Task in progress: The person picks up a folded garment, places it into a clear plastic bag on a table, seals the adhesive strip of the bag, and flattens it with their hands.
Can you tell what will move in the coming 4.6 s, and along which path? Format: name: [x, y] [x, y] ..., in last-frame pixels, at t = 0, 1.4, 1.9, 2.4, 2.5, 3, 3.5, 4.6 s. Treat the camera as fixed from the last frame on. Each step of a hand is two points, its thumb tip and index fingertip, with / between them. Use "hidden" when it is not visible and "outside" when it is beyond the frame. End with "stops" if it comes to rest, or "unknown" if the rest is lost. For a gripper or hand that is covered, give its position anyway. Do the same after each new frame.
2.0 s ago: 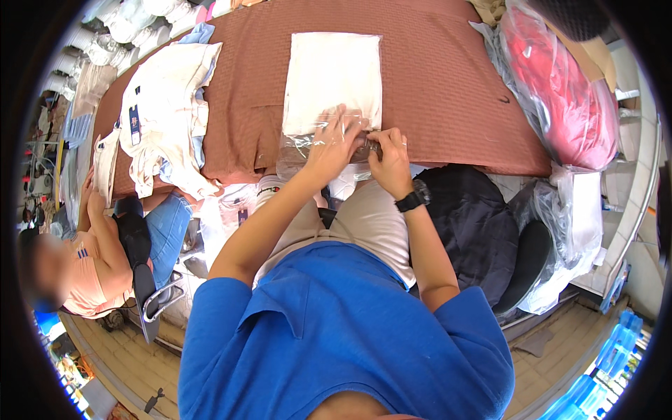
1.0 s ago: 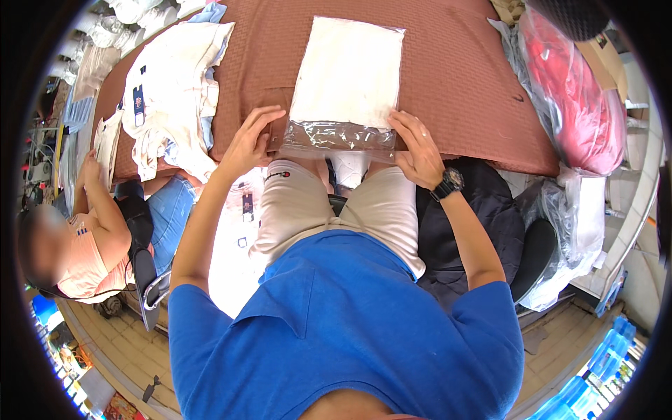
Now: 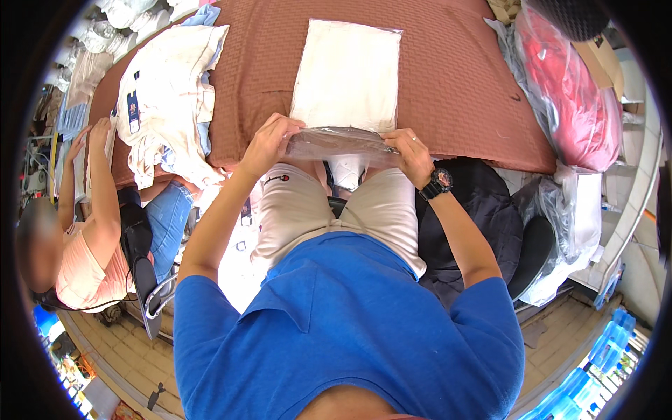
left hand: [294, 132]/[296, 129] [295, 104]/[279, 105] [327, 84]/[318, 62] [306, 88]/[303, 90] [306, 88]/[303, 93] [305, 89]/[297, 86] [352, 107]/[355, 85] [345, 89]/[342, 63]
right hand: [392, 144]/[390, 141] [394, 113]/[408, 107] [363, 88]/[373, 67] [389, 94]/[394, 91] [388, 93]/[393, 93] [386, 93]/[398, 88] [381, 82]/[390, 66] [351, 77]/[352, 55]

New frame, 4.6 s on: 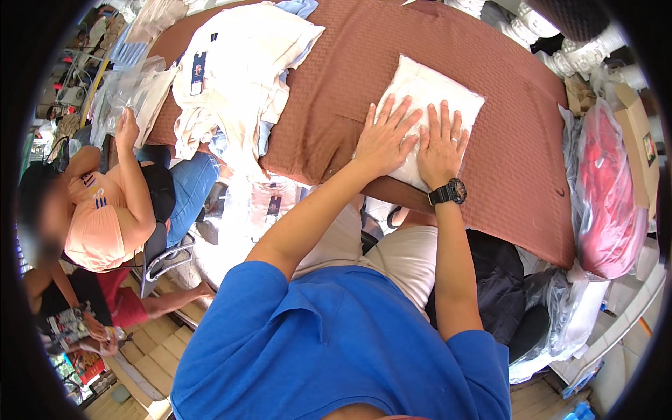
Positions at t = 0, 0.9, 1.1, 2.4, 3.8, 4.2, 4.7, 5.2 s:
right hand: [424, 128]/[431, 106] [422, 128]/[430, 107] [422, 128]/[429, 107] [423, 128]/[437, 105] [427, 113]/[440, 91] [427, 122]/[440, 101] [428, 122]/[441, 101] [440, 95]/[453, 80]

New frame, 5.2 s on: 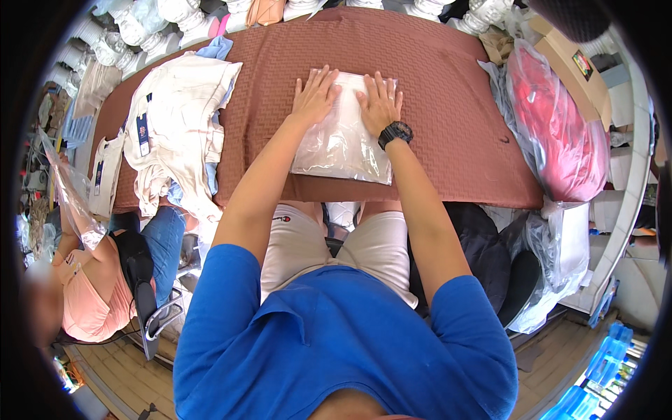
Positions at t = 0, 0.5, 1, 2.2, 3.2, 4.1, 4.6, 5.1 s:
folded cream shirt in clear plastic bag: [345, 125] [345, 125] [345, 125] [345, 125] [347, 150] [344, 135] [325, 146] [323, 144]
left hand: [339, 88]/[336, 70] [337, 114]/[332, 88] [340, 133]/[335, 106] [344, 118]/[342, 93] [304, 153]/[302, 133] [283, 72]/[267, 51] [331, 133]/[324, 109] [298, 181]/[276, 165]
right hand: [359, 92]/[369, 74] [353, 113]/[365, 89] [345, 130]/[355, 105] unknown

